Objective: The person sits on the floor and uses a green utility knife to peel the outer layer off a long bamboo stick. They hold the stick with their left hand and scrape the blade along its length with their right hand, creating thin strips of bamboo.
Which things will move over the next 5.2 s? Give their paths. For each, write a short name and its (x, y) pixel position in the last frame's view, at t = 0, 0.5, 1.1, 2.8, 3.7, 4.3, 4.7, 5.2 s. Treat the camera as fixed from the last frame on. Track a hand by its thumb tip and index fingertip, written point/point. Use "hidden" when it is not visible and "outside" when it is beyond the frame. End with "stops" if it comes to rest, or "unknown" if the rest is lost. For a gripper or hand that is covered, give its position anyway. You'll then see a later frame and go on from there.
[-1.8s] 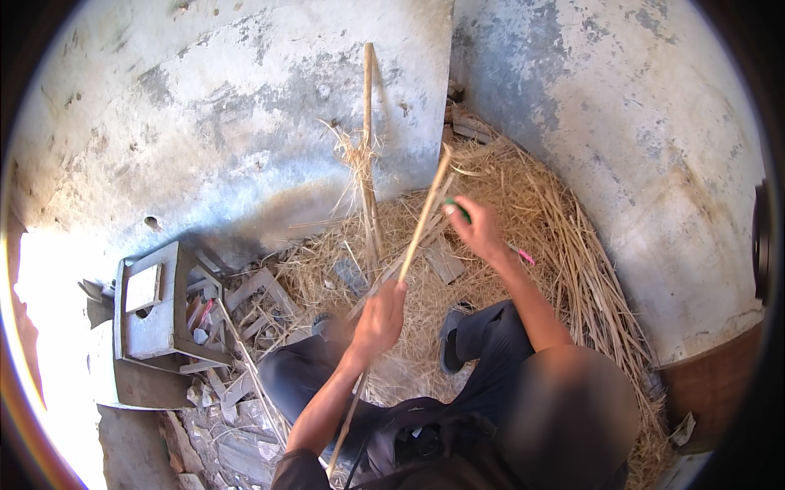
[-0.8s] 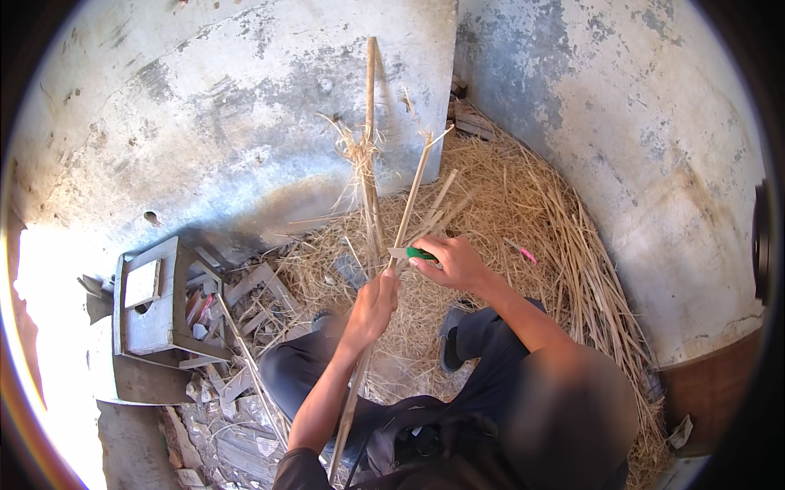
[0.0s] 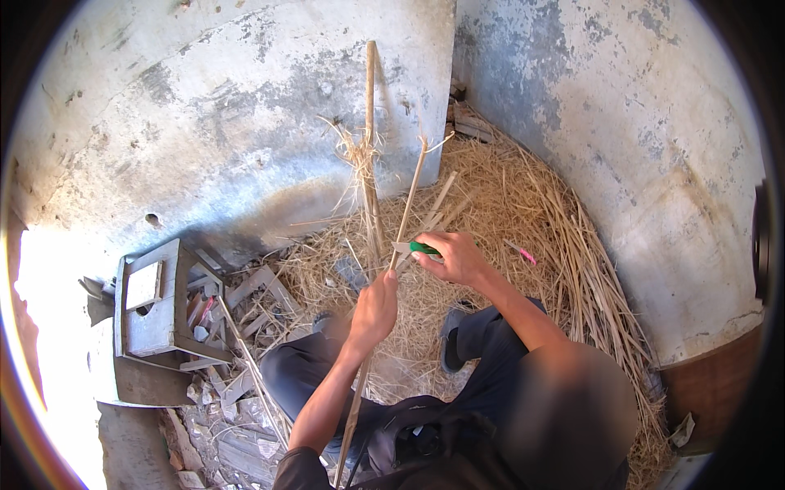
long flat bamboo strip: (384, 294) (396, 298) (408, 306) (385, 294) (385, 295) (413, 302) (414, 299) (410, 290)
green utility knife: (423, 249) (451, 210) (478, 198) (419, 253) (425, 245) (488, 194) (489, 198) (465, 213)
left hand: (391, 273)/(393, 289) (400, 296)/(399, 294) (419, 299)/(415, 306) (395, 275)/(392, 289) (396, 285)/(395, 288) (419, 294)/(412, 308) (418, 285)/(416, 310) (407, 275)/(425, 302)
right hand: (416, 255)/(419, 244) (441, 216)/(444, 212) (469, 197)/(474, 193) (414, 262)/(414, 250) (418, 253)/(418, 240) (478, 192)/(478, 195) (474, 193)/(473, 198) (451, 210)/(444, 216)

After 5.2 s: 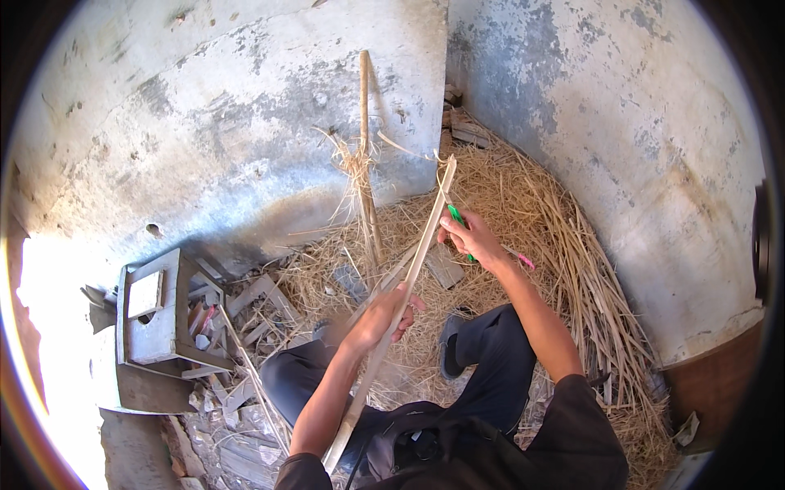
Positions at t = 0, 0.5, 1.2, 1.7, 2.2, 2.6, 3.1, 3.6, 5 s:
long flat bamboo strip: (405, 298) (424, 297) (421, 253) (440, 240) (433, 246) (433, 245) (433, 244) (443, 242) (413, 235)
green utility knife: (459, 220) (480, 211) (445, 274) (450, 268) (447, 268) (445, 268) (446, 267) (455, 268) (416, 320)
left hand: (401, 283)/(420, 309) (391, 381)/(393, 368) (379, 352)/(388, 351) (392, 373)/(374, 356) (403, 368)/(395, 360) (400, 361)/(394, 352) (394, 361)/(388, 347) (322, 378)/(318, 352) (388, 348)/(395, 352)
right hand: (444, 218)/(438, 223) (463, 203)/(458, 203) (429, 272)/(427, 255) (424, 279)/(421, 272) (422, 278)/(423, 276) (420, 278)/(421, 276) (421, 278)/(422, 274) (429, 276)/(428, 271) (414, 327)/(414, 313)

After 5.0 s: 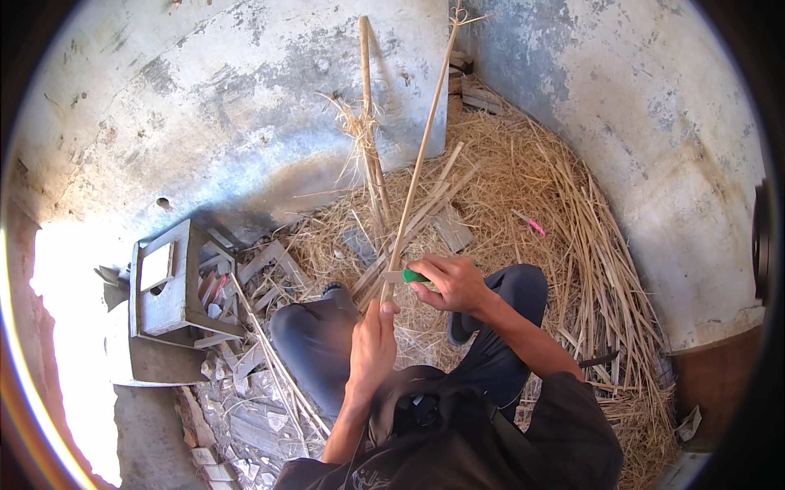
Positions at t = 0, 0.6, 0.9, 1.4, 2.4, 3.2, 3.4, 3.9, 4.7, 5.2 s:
long flat bamboo strip: (412, 190) (408, 202) (414, 198) (411, 199) (422, 216) (409, 198) (406, 200) (432, 209) (411, 199) (410, 200)
green utility knife: (415, 277) (441, 251) (415, 281) (411, 286) (455, 225) (410, 290) (409, 291) (460, 232) (409, 293) (415, 279)
left hand: (385, 305)/(393, 310) (374, 324)/(385, 327) (382, 314)/(385, 320) (383, 313)/(378, 323) (376, 338)/(371, 342) (385, 319)/(375, 322) (385, 321)/(376, 325) (386, 341)/(380, 343) (382, 325)/(377, 332) (383, 327)/(378, 333)
right hand: (413, 283)/(413, 269) (437, 255)/(438, 244) (412, 289)/(412, 276) (411, 294)/(410, 279) (450, 233)/(452, 224) (408, 301)/(406, 285) (408, 299)/(407, 284) (447, 238)/(449, 229) (407, 303)/(407, 290) (414, 285)/(415, 271)

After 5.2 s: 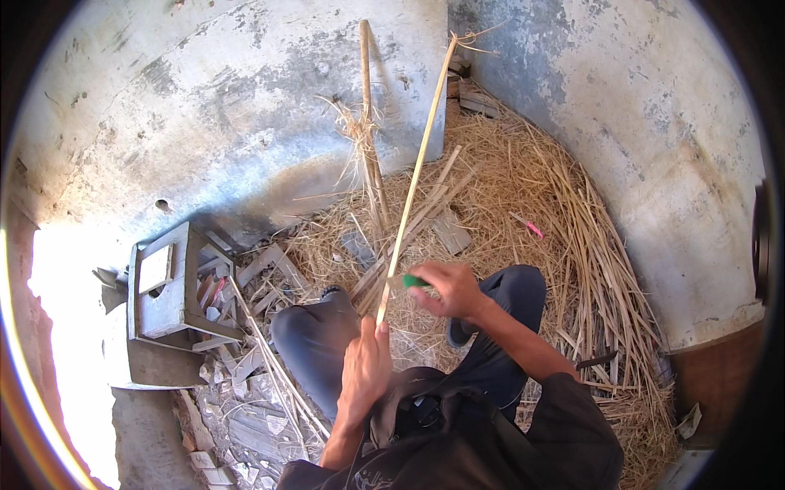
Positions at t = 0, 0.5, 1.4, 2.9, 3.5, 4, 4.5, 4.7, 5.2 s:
long flat bamboo strip: (410, 202) (406, 204) (408, 209) (410, 205) (409, 209) (420, 222) (415, 223) (418, 227) (412, 234)
green utility knife: (415, 281) (420, 282) (407, 288) (404, 292) (406, 287) (457, 231) (437, 254) (434, 260) (423, 269)
left hand: (383, 328)/(378, 335) (369, 331)/(378, 351) (386, 327)/(376, 333) (378, 323)/(386, 342) (376, 321)/(383, 342) (369, 351)/(375, 374) (375, 329)/(393, 345) (374, 313)/(398, 321) (396, 310)/(395, 315)
right hand: (414, 286)/(415, 272) (418, 286)/(420, 277) (408, 295)/(408, 284) (404, 300)/(405, 288) (406, 294)/(407, 282) (447, 234)/(448, 230) (415, 263)/(410, 258) (412, 268)/(407, 261) (411, 278)/(413, 274)

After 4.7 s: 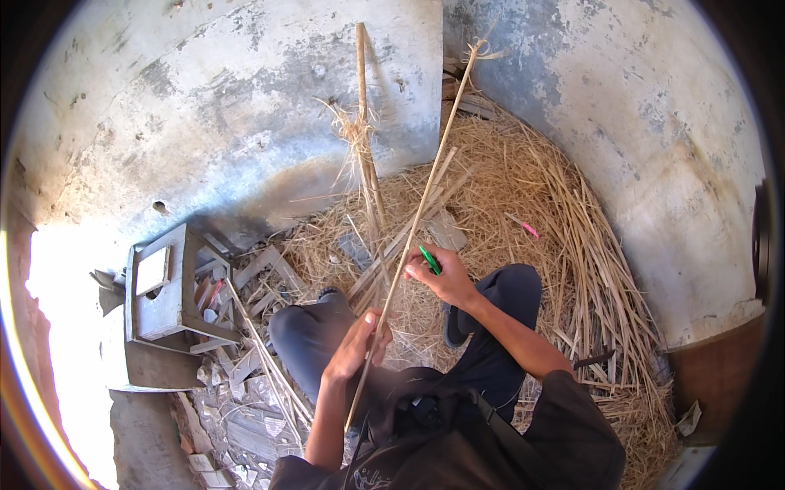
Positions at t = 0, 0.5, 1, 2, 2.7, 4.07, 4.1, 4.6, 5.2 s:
long flat bamboo strip: (415, 227) (408, 234) (403, 224) (401, 230) (407, 256) (408, 233) (405, 235) (400, 226) (396, 226)
green utility knife: (430, 260) (420, 268) (411, 271) (416, 266) (448, 231) (429, 256) (426, 256) (406, 283) (406, 282)
left hand: (372, 312)/(395, 320) (394, 309)/(393, 314) (380, 304)/(377, 323) (374, 320)/(378, 338) (366, 367)/(367, 384) (386, 309)/(387, 314) (386, 309)/(387, 314) (380, 305)/(382, 318) (378, 310)/(373, 319)
right hand: (409, 267)/(404, 261) (408, 277)/(410, 273) (408, 280)/(408, 268) (410, 277)/(413, 262) (442, 233)/(444, 226) (414, 260)/(411, 252) (414, 263)/(411, 255) (402, 291)/(404, 279) (402, 289)/(405, 277)

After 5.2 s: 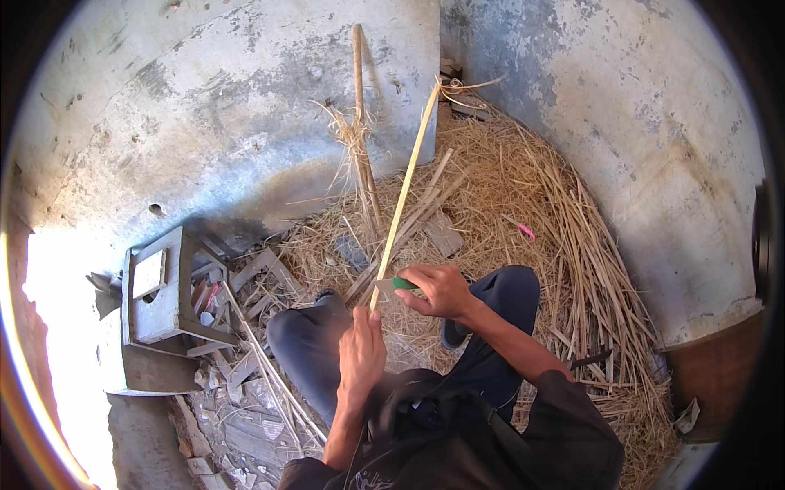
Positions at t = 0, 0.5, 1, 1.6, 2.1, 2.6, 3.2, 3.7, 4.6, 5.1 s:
long flat bamboo strip: (394, 229) (394, 234) (375, 230) (403, 238) (398, 230) (406, 243) (414, 271) (379, 243) (402, 224) (404, 229)
green utility knife: (404, 284) (421, 255) (422, 266) (432, 255) (404, 289) (424, 261) (471, 214) (437, 250) (404, 286) (404, 286)
left hand: (376, 313)/(371, 322) (374, 322)/(369, 330) (361, 327)/(356, 334) (377, 328)/(373, 334) (373, 323)/(373, 332) (379, 338)/(374, 341) (374, 369)/(369, 374) (355, 335)/(360, 348) (380, 318)/(374, 327) (378, 319)/(375, 334)
right hand: (400, 291)/(403, 279) (414, 265)/(421, 257) (417, 273)/(419, 261) (422, 267)/(424, 255) (403, 298)/(402, 282) (419, 269)/(421, 255) (457, 219)/(458, 218) (430, 252)/(428, 242) (399, 295)/(401, 282) (402, 294)/(404, 281)

